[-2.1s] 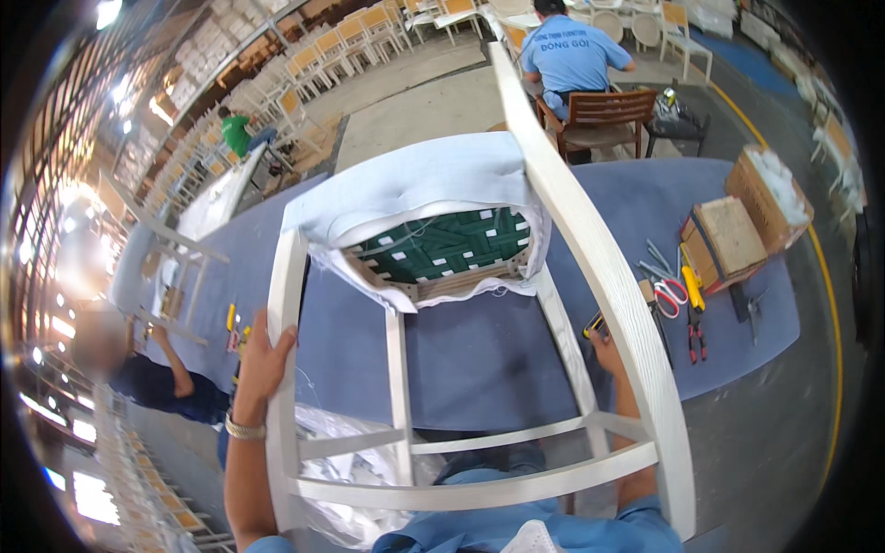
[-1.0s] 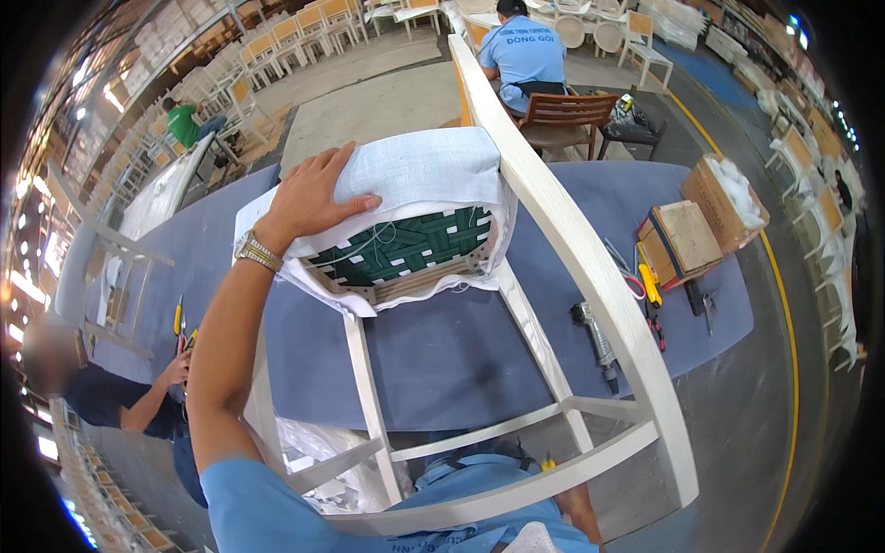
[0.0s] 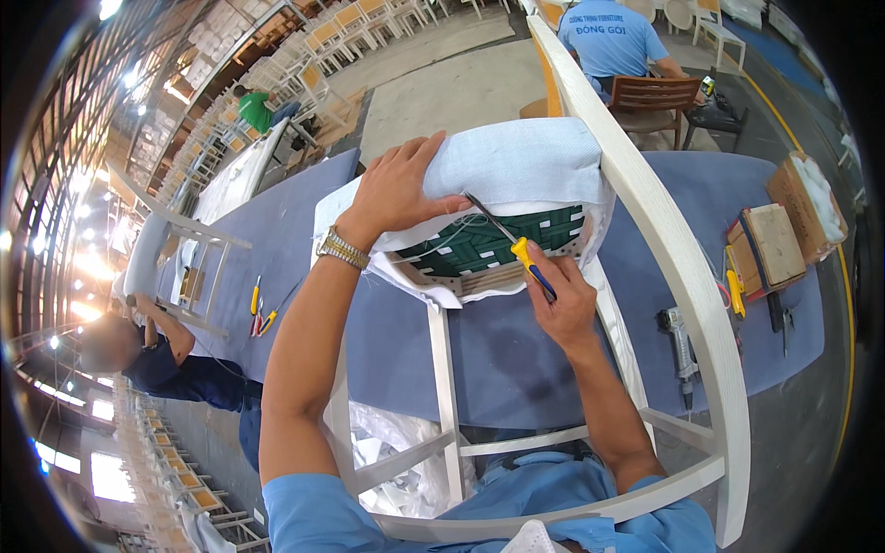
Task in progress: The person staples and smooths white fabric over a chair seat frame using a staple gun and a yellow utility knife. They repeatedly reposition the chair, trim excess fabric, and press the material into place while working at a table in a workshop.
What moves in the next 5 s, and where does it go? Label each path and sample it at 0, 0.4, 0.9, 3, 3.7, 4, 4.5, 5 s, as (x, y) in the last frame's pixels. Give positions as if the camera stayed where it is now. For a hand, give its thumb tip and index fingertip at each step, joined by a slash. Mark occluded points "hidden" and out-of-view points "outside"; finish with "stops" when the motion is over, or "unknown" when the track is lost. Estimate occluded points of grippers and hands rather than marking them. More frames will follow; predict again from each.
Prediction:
yellow and black handled staple remover: (521, 250) (523, 242) (523, 241) (567, 201) (620, 487) (664, 420) (709, 307) (709, 307)
left hand: (465, 207)/(439, 134) (465, 206)/(439, 134) (463, 206)/(438, 135) (506, 186)/(498, 179) (256, 342)/(263, 335) (270, 318)/(284, 302) (336, 320)/(307, 280) (485, 144)/(467, 84)
right hand: (531, 275)/(535, 244) (537, 270)/(536, 235) (536, 265)/(535, 231) (565, 226)/(544, 240) (619, 503)/(630, 488) (706, 454)/(719, 443) (688, 376)/(697, 364) (685, 364)/(696, 357)

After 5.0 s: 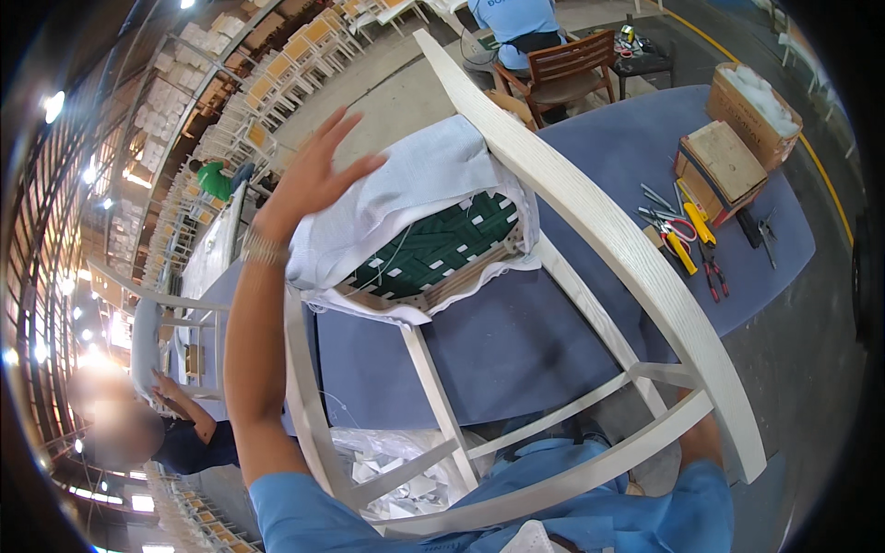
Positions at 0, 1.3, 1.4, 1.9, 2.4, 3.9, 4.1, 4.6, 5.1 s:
silver pneumatic staple gun: hidden (521, 218) (510, 207) (492, 203) (485, 204) (477, 214) (468, 219) (460, 227) (479, 212)
left hand: (377, 168)/(354, 119) (466, 163)/(436, 114) (462, 163)/(437, 113) (455, 165)/(441, 113) (442, 168)/(443, 111) (440, 177)/(434, 116) (434, 180)/(433, 117) (426, 183)/(432, 118) (393, 134)/(392, 111)
right hand: (668, 310)/(678, 299) (498, 255)/(519, 217) (492, 240)/(509, 202) (482, 224)/(492, 206) (474, 232)/(487, 204) (466, 245)/(478, 210) (461, 248)/(475, 210) (453, 256)/(464, 216) (468, 245)/(480, 205)

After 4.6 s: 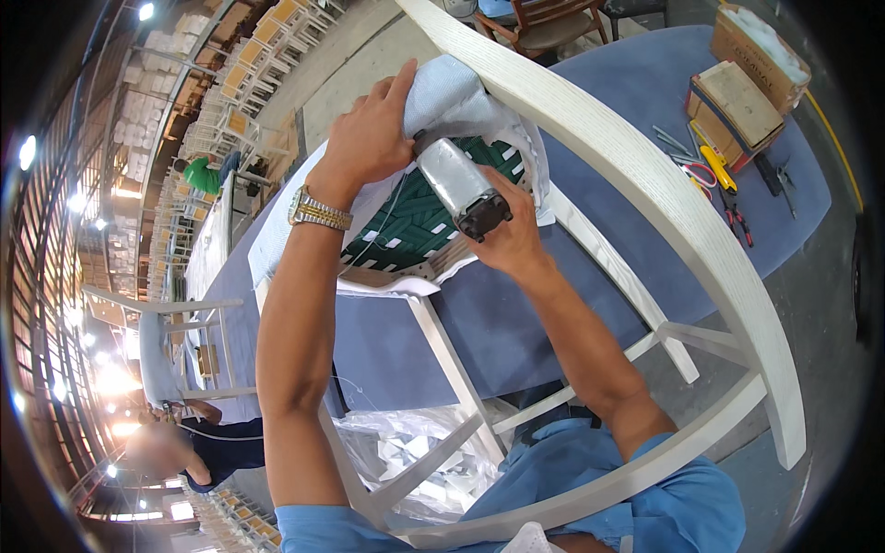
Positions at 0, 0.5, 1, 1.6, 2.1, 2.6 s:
silver pneumatic staple gun: (460, 185) (483, 165) (479, 178) (442, 198) (426, 207) (460, 181)
left hand: (414, 139)/(412, 64) (367, 88)/(364, 64) (413, 147)/(382, 84) (391, 154)/(379, 82) (391, 163)/(387, 84) (364, 114)/(357, 90)
right hand: (456, 220)/(464, 171) (472, 204)/(482, 157) (467, 208)/(471, 167) (442, 228)/(444, 183) (435, 240)/(431, 188) (446, 209)/(455, 182)

